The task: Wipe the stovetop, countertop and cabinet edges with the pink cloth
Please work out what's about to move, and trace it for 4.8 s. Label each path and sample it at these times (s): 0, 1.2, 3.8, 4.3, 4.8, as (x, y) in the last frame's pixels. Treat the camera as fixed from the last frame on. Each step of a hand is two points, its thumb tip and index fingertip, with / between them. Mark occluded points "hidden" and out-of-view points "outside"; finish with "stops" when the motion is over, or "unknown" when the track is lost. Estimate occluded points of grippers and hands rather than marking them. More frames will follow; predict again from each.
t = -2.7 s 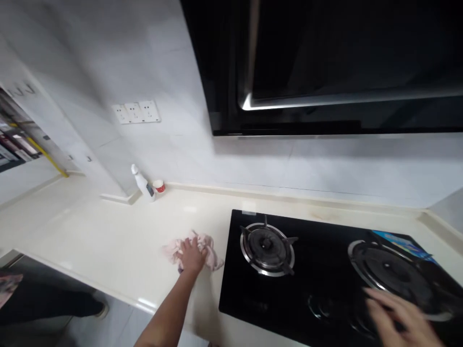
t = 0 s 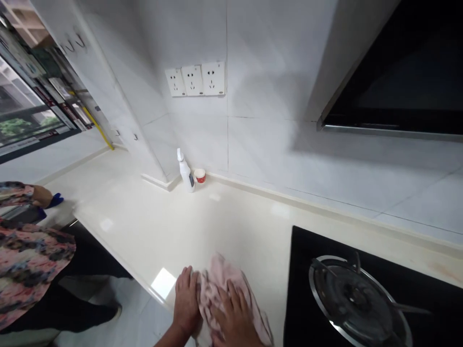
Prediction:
pink cloth with purple patch: (230, 299) (182, 267) outside (261, 328) outside
left hand: (195, 287)/(198, 273) (162, 268)/(157, 250) unknown
right hand: (214, 331)/(206, 303) (165, 290)/(162, 268) outside (254, 333)/(257, 322) outside/(301, 330)

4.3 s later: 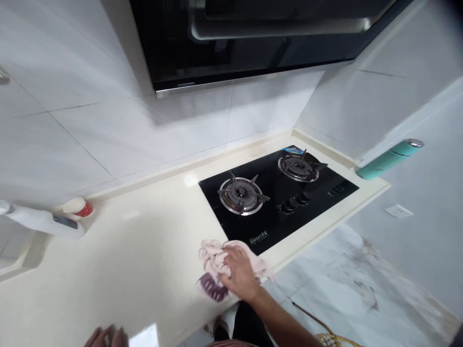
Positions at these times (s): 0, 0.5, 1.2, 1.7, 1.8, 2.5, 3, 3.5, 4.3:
pink cloth with purple patch: (226, 267) (239, 261) (238, 252) (194, 280) (189, 284) (230, 273) (156, 344) (201, 312) (225, 303)
right hand: (225, 276)/(222, 267) (247, 248)/(237, 240) (212, 256)/(212, 244) (163, 321)/(158, 299) (189, 292)/(181, 281) (262, 239)/(263, 227) (263, 241)/(263, 228) stops

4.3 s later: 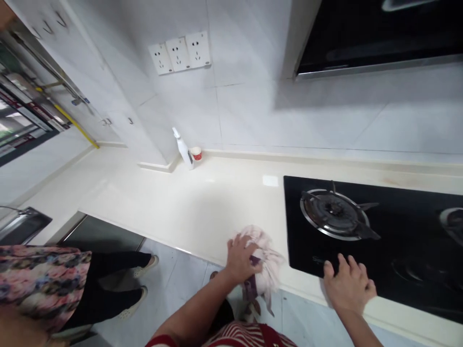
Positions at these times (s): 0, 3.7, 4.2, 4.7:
pink cloth with purple patch: (256, 267) (167, 234) (149, 231) (165, 228)
left hand: (262, 265)/(260, 248) (174, 236)/(168, 229) (150, 231)/(145, 224) (169, 233)/(165, 225)

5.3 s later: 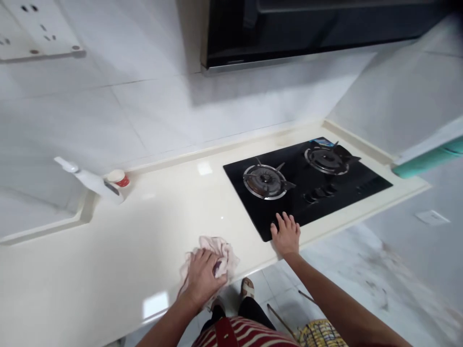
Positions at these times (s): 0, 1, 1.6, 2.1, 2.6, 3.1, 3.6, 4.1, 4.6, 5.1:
pink cloth with purple patch: (209, 265) (222, 202) (242, 240) (246, 253) (279, 244) (274, 239) (293, 215) (257, 247) (357, 207) (245, 258)
left hand: (222, 271)/(220, 261) (245, 198)/(228, 189) (261, 254)/(260, 243) (247, 278)/(243, 252) (217, 234)/(208, 228) (216, 235)/(208, 229) stops
right hand: (274, 224)/(277, 215) (274, 225)/(273, 214) (277, 227)/(275, 216) (254, 268)/(245, 242) (288, 246)/(285, 238) (279, 242)/(279, 234) (299, 206)/(298, 198) (269, 262)/(265, 250) (346, 201)/(348, 195) (252, 284)/(247, 268)

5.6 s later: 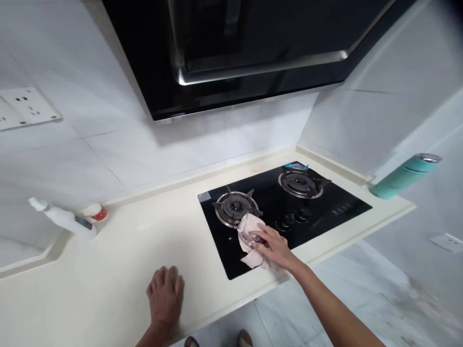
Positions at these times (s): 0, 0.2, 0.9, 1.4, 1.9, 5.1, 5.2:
pink cloth with purple patch: (256, 243) (244, 249) (207, 250) (197, 289) (201, 250) (196, 246) (198, 259)
left hand: (176, 278)/(173, 269) (176, 279)/(173, 270) (176, 280)/(175, 272) (175, 282)/(174, 272) (175, 282)/(174, 273) (212, 256)/(210, 243) (214, 276)/(213, 261)
right hand: (254, 246)/(251, 236) (235, 261)/(234, 248) (199, 259)/(198, 244) (202, 277)/(196, 268) (245, 249)/(244, 240) unknown

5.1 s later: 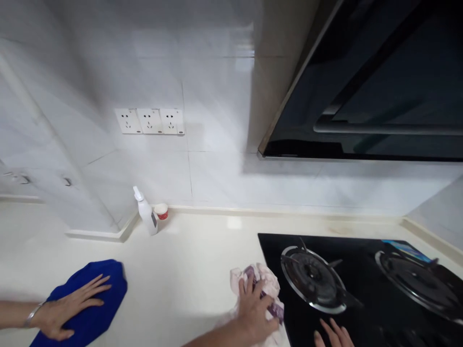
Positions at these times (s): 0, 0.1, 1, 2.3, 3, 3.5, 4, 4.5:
pink cloth with purple patch: (257, 297) (259, 317) (198, 284) outside outside outside (202, 346) (263, 333)
left hand: (279, 325)/(274, 302) outside/(278, 331) (212, 287)/(209, 273) outside outside unknown

